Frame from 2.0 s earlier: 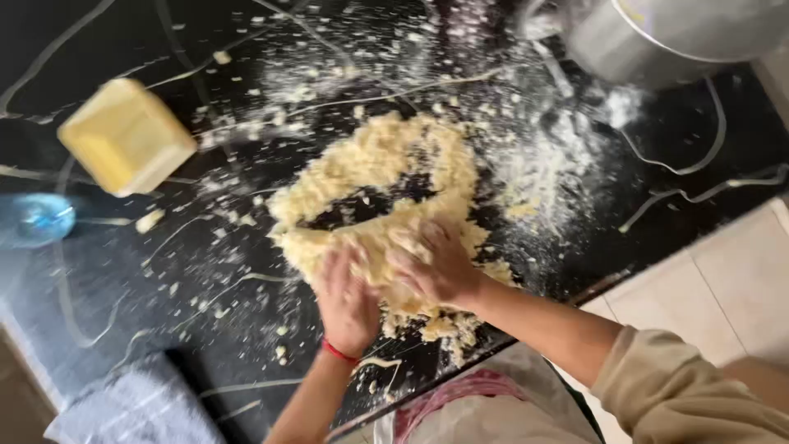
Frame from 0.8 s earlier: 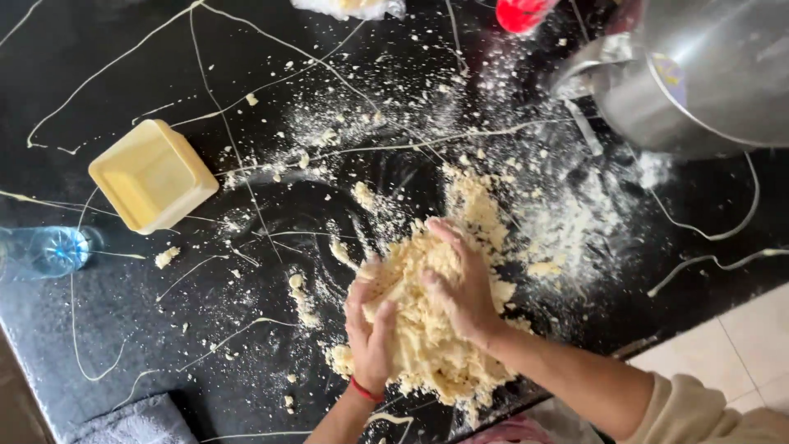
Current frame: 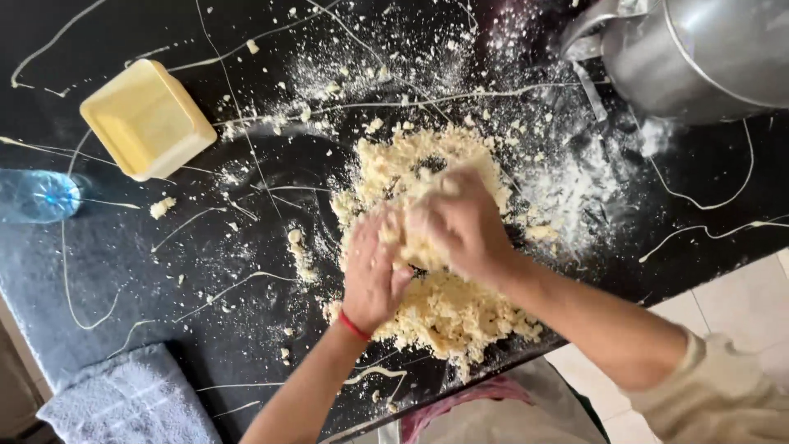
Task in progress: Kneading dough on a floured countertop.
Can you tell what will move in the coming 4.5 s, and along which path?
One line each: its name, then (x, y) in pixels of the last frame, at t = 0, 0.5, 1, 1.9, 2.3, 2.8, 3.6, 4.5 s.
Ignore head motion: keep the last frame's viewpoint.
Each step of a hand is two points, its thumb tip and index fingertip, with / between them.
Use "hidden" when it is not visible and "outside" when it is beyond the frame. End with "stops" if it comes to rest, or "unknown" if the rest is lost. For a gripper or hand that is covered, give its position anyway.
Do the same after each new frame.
pale yellow dough: (419, 234) (412, 213) (410, 232) (415, 261) (426, 270) (423, 236) (422, 253) (411, 240)
left hand: (414, 261)/(402, 222) (416, 343)/(381, 296) (476, 297)/(502, 283) (374, 266)/(349, 227) (403, 262)/(393, 239) (417, 208)/(387, 177) (336, 245)/(333, 244) (377, 225)/(390, 176)
right hand: (423, 213)/(418, 216) (409, 195)/(403, 178) (398, 180)/(390, 167) (412, 293)/(420, 269) (427, 285)/(432, 247) (431, 226)/(431, 200) (448, 157)/(436, 157) (424, 230)/(421, 190)

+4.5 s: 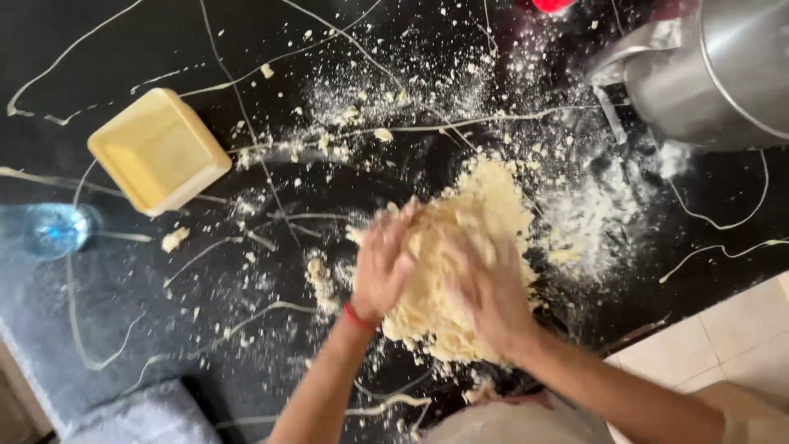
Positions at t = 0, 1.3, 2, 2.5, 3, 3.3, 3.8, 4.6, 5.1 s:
pale yellow dough: (438, 274) (435, 254) (437, 269) (436, 262) (428, 262) (437, 286) (448, 259) (454, 274) (444, 255)
left hand: (404, 260)/(413, 207) (402, 228)/(403, 200) (410, 240)/(400, 225) (406, 252)/(396, 221) (390, 222)/(392, 224) (405, 275)/(385, 238) (434, 291)/(361, 232) (423, 272)/(392, 221) (504, 338)/(453, 298)
right hand: (449, 261)/(446, 222) (427, 203)/(439, 224) (429, 228)/(431, 221) (423, 233)/(421, 219) (403, 208)/(411, 212) (409, 184)/(401, 187) (488, 178)/(454, 195) (421, 238)/(426, 222) (384, 178)/(401, 190)

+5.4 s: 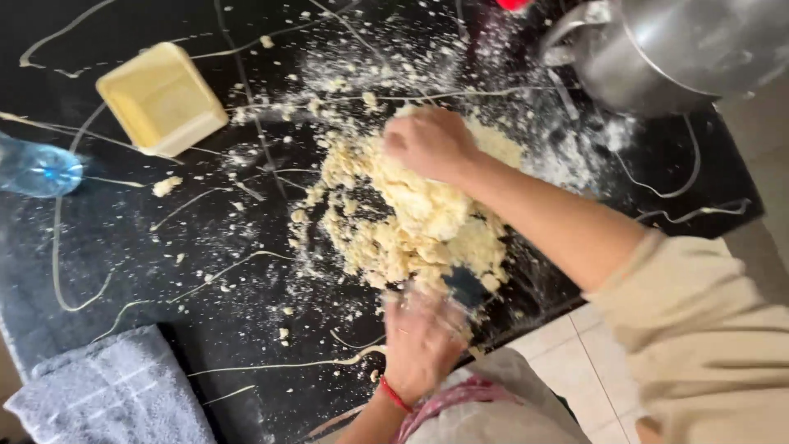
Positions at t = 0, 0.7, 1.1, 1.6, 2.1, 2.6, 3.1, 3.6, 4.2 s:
pale yellow dough: (425, 191) (423, 216) (399, 235) (412, 239) (398, 238) (397, 255) (398, 238) (390, 269) (383, 255)
left hand: (462, 338)/(460, 306) (406, 263)/(375, 227) (328, 224)/(345, 193) (400, 215)/(384, 184) (362, 163)/(369, 146) (394, 266)/(380, 233) (369, 204)/(361, 197) (379, 285)/(378, 259) (342, 209)/(345, 211)
right hand: (389, 144)/(400, 147) (393, 173)/(383, 174) (353, 291)/(335, 270) (417, 192)/(407, 171) (399, 206)/(400, 191) (384, 234)/(386, 215) (384, 188)/(384, 192) (395, 238)/(392, 222) (365, 195)/(373, 204)

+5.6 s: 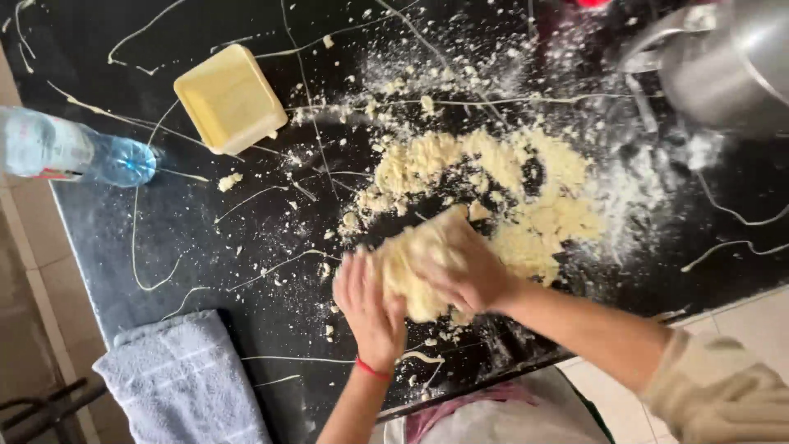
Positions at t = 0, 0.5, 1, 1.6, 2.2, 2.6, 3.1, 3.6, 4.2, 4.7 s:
pale yellow dough: (417, 265) (422, 290) (570, 248) (591, 206) (599, 187) (594, 195) (546, 193) (548, 203) (460, 239) (440, 231)
left hand: (398, 293)/(375, 256) (294, 247)/(285, 210) (222, 207)/(180, 189) (447, 184)/(438, 127) (518, 361)/(554, 336) (459, 328)/(445, 282) (438, 219)/(409, 152) (474, 132)/(484, 76) (404, 205)/(429, 180) (421, 212)/(397, 176)
right hand: (431, 290)/(419, 266) (430, 353)/(383, 285) (575, 270)/(589, 228) (593, 238)/(605, 177) (622, 198)/(610, 147) (621, 192)/(607, 148) (558, 200)/(563, 152) (579, 201)/(561, 158) (432, 246)/(439, 210) (439, 244)/(433, 198)

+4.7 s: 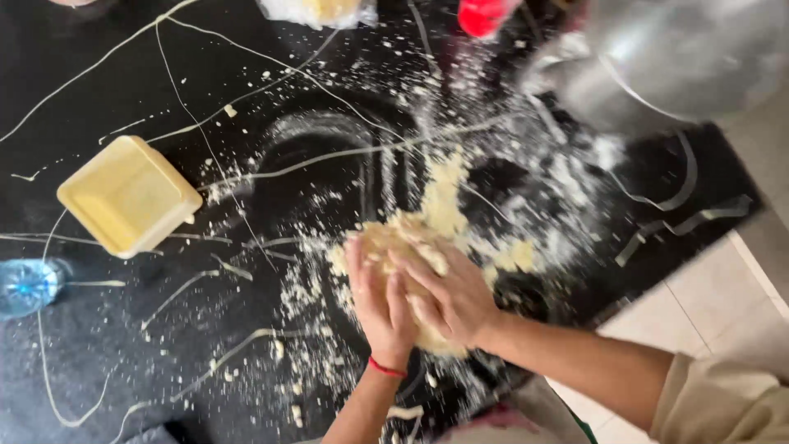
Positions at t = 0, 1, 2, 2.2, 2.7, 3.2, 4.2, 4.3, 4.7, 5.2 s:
pale yellow dough: (409, 281) (447, 293) (467, 310) (460, 308) (447, 302) (456, 269) (481, 237) (475, 259) (431, 293) (424, 280)
left hand: (386, 264)/(353, 231) (438, 317)/(420, 276) (363, 421)/(295, 404) (343, 328)/(284, 301) (367, 308)/(376, 268) (438, 223)/(459, 186) (476, 280)/(412, 237) (410, 283)/(376, 239) (407, 266)/(400, 239) (374, 248)/(373, 243)
right hand: (411, 296)/(395, 251) (438, 294)/(433, 261) (479, 371)/(450, 286) (477, 347)/(453, 284) (499, 278)/(472, 240) (488, 318)/(478, 246) (479, 263)/(513, 208) (449, 286)/(493, 232) (423, 309)/(420, 290) (398, 262)/(379, 241)

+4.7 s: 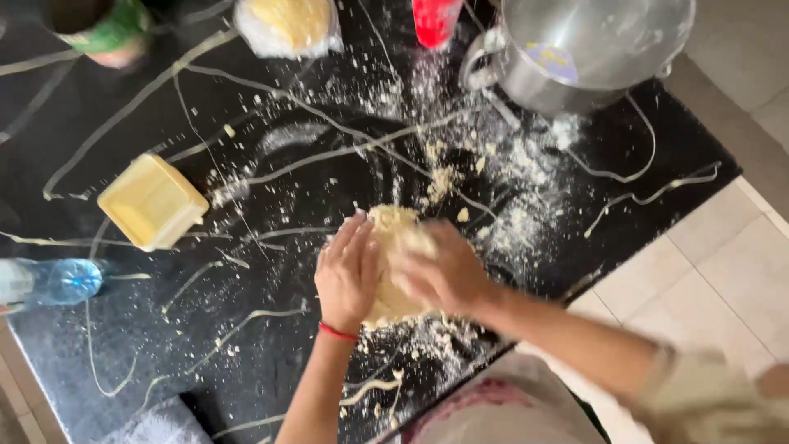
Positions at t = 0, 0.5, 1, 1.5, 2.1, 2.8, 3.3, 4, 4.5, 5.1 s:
pale yellow dough: (397, 269) (397, 262) (395, 282) (399, 280) (378, 283) (367, 263) (420, 279) (383, 247) (388, 288) (407, 301)
left hand: (372, 245)/(370, 227) (352, 237)/(355, 236) (355, 259)/(357, 241) (375, 262)/(367, 256) (379, 332)/(359, 297) (310, 241)/(315, 241) (412, 280)/(398, 252) (371, 188)/(362, 191) (384, 370)/(331, 326) (349, 237)/(317, 200)
right hand: (387, 281)/(389, 268) (371, 247)/(358, 233) (369, 273)/(382, 276) (387, 244)/(384, 246) (392, 322)/(381, 292) (319, 232)/(330, 235) (408, 250)/(396, 252) (385, 188)/(386, 204) (369, 318)/(368, 285) (431, 326)/(395, 297)

